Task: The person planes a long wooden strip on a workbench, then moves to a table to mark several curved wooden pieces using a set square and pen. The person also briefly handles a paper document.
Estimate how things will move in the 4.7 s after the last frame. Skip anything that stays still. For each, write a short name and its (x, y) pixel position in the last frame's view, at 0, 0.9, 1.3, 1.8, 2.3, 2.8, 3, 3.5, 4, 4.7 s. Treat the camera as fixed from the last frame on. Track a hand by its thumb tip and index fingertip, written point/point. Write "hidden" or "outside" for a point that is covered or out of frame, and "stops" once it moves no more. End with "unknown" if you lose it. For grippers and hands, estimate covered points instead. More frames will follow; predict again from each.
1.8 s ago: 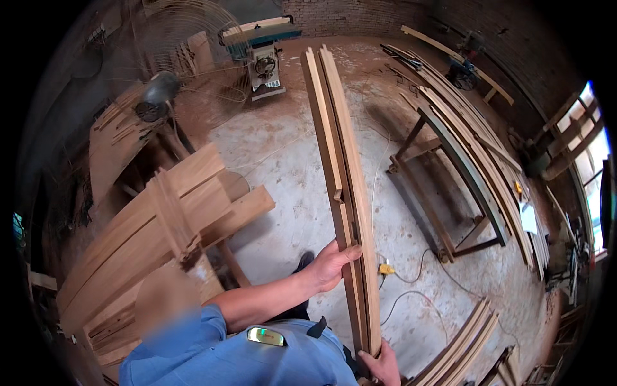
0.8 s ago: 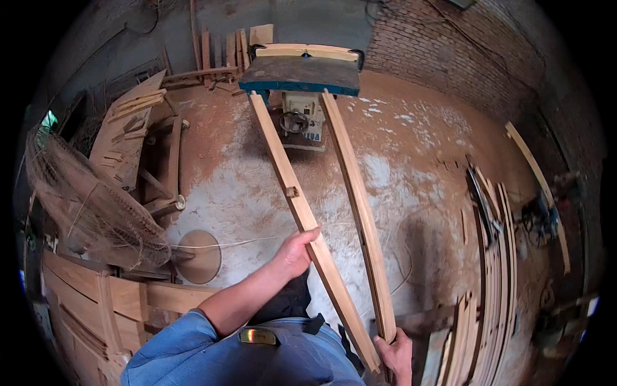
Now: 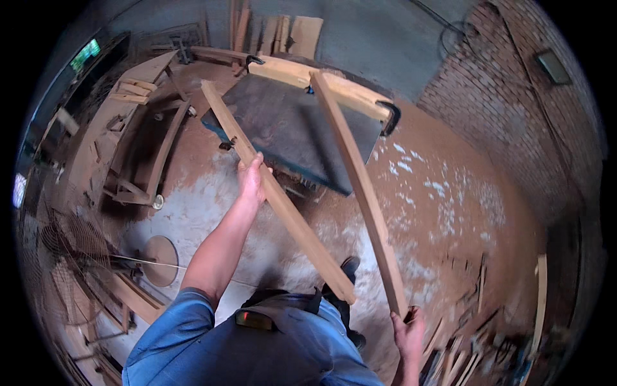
long notched wooden strip: (367, 198) (390, 178) (410, 164) (396, 158) (377, 147) (357, 134) (340, 123) (319, 114) (323, 111) (309, 102)
long notched wooden strip: (267, 183) (267, 157) stops
left hand: (261, 158)/(257, 160) (324, 134)/(313, 134) (385, 144)/(369, 140) (367, 136)/(350, 139) (347, 127)/(328, 130) (321, 115)/(306, 120) (305, 109)/(294, 113) (281, 102)/(277, 109) (331, 119)/(317, 123) (299, 102)/(295, 110)
right hand: (394, 317)/(405, 316) (476, 224)/(479, 221) (481, 207)/(481, 211) (470, 204)/(471, 211) (457, 192)/(461, 201) (442, 181)/(445, 191) (430, 173)/(433, 183) (404, 153)/(409, 167) (414, 162)/(417, 170) (381, 136)/(381, 148)

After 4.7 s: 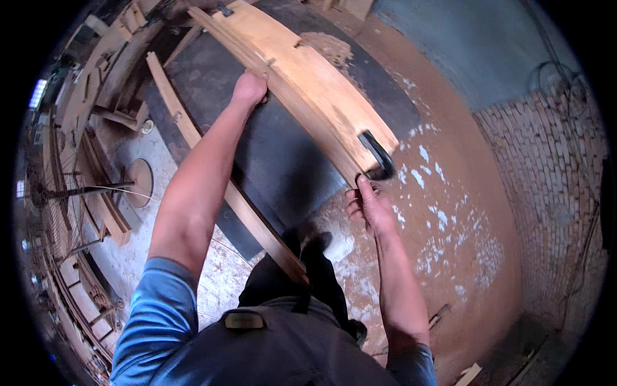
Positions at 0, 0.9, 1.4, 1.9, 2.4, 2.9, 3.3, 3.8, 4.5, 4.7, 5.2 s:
long notched wooden strip: (274, 83) (250, 60) (223, 38) (216, 29) (213, 30) (224, 113) (237, 71) (368, 220) (366, 193) (364, 192) (345, 174)
left hand: (269, 75)/(264, 84) (263, 75)/(249, 76) (238, 46)/(238, 56) (229, 36)/(226, 48) (235, 36)/(234, 40) (225, 94)/(237, 97) (279, 72)/(262, 56) (361, 241)/(375, 231) (334, 154)/(308, 144) (329, 148)/(305, 142) (309, 128)/(290, 125)
right hand: (359, 178)/(355, 190) (316, 135)/(304, 155) (277, 94)/(266, 106) (259, 76)/(248, 85) (241, 79)/(235, 96) (267, 243)/(280, 225) (373, 276)/(413, 239) (428, 329)/(435, 324) (437, 302)/(437, 305) (437, 300)/(436, 303) (431, 290)/(430, 293)

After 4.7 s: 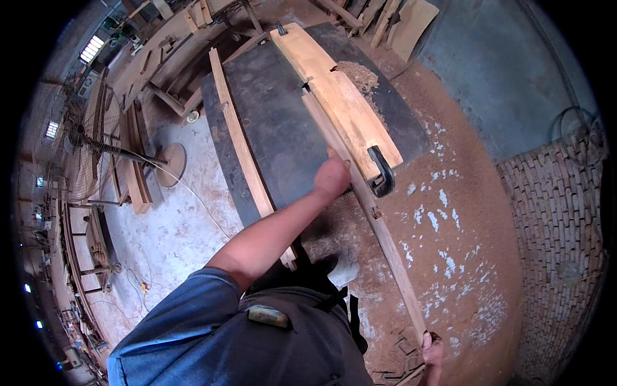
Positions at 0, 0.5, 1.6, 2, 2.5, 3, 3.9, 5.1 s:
long notched wooden strip: (371, 207) (357, 186) (320, 117) (326, 128) (308, 101) (311, 99) (295, 78) (273, 43)
left hand: (346, 161)/(327, 153) (333, 141)/(318, 136) (297, 84)/(291, 89) (327, 127)/(307, 117) (310, 97)/(297, 96) (316, 105)/(306, 104) (309, 92)/(294, 91) (295, 61)/(274, 54)
right hand: (425, 332)/(424, 336) (420, 319)/(420, 324) (394, 243)/(395, 257) (395, 263)/(386, 279) (377, 228)/(371, 249) (365, 197)/(352, 211) (342, 155)/(333, 170) (291, 80)/(286, 93)

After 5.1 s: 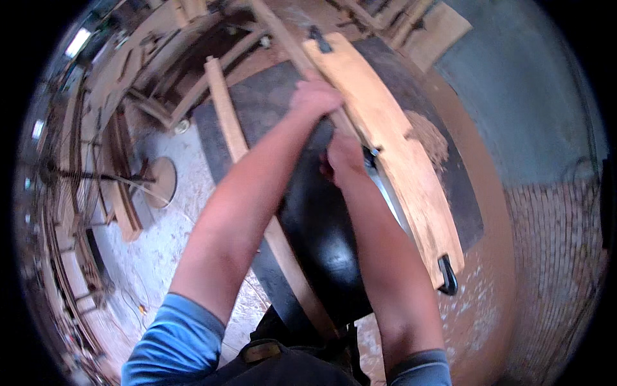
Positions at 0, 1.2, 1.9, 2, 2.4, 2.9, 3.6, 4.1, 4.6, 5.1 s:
long notched wooden strip: (297, 56) (254, 192) (241, 196) stops
long notched wooden strip: (239, 154) (382, 283) (387, 314) (383, 313) (396, 301) (418, 298) (410, 282) (395, 247) (364, 181) (380, 207)
left hand: (332, 92)/(300, 74) (301, 299)/(282, 290) (393, 305)/(393, 303) (389, 308)/(398, 309) (395, 304)/(406, 303) (410, 281)/(391, 263) (396, 247)/(372, 229) (372, 201)/(349, 186) (333, 125)/(323, 118) (359, 174)/(347, 165)
right hand: (334, 130)/(325, 147) (431, 352)/(440, 342) (425, 385)/(430, 377) outside/(429, 379) (425, 383)/(427, 381) (438, 373)/(435, 375) (438, 368)/(434, 369) (435, 352)/(430, 354) (427, 319)/(422, 326) (433, 313)/(419, 320)

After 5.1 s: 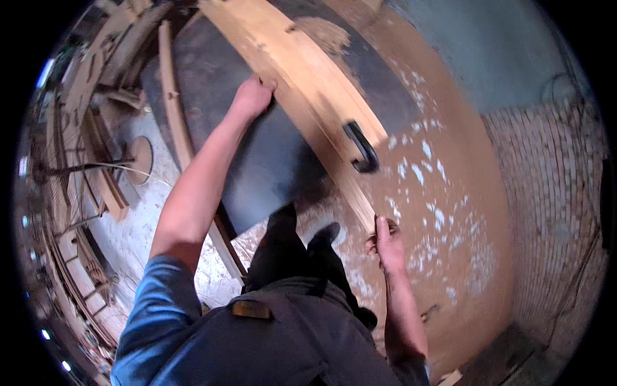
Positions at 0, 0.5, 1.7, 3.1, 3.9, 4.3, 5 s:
long notched wooden strip: (291, 101) (281, 91) (236, 35) (204, 20) (323, 58) (358, 205) (362, 211)
left hand: (270, 79)/(262, 77) (284, 92)/(270, 90) (245, 40)/(237, 48) (232, 30)/(237, 38) (310, 132)/(283, 107) (355, 244)/(357, 223) (349, 197)/(335, 176)
right hand: (381, 215)/(371, 228) (361, 215)/(347, 233) (287, 103)/(276, 118) (251, 64)/(241, 87) (416, 259)/(448, 231) (442, 305)/(451, 301) (418, 327)/(419, 326)

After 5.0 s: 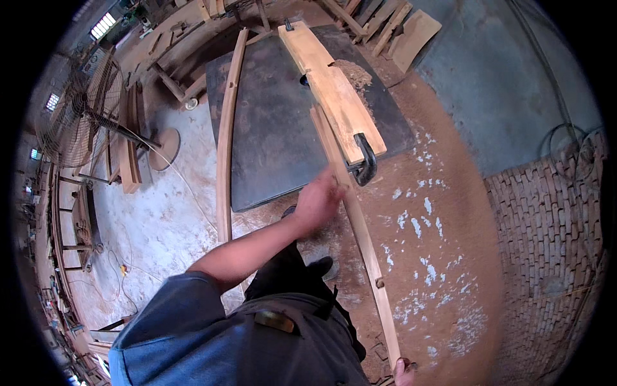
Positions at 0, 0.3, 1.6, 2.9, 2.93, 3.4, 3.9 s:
long notched wooden strip: (358, 224) (355, 204) (330, 154) (312, 103) (311, 103) (308, 96) (297, 72)
left hand: (348, 197)/(340, 181) (341, 170)/(323, 155) (312, 109)/(301, 107) (313, 109)/(301, 106) (314, 111)/(301, 109) (312, 109)/(299, 107) (300, 83)/(290, 82)
right hand: (396, 361)/(397, 362) (399, 340)/(396, 345) (387, 289)/(386, 300) (361, 207)/(354, 222) (360, 212)/(350, 228) (351, 202)/(336, 214) (337, 161)/(322, 174)

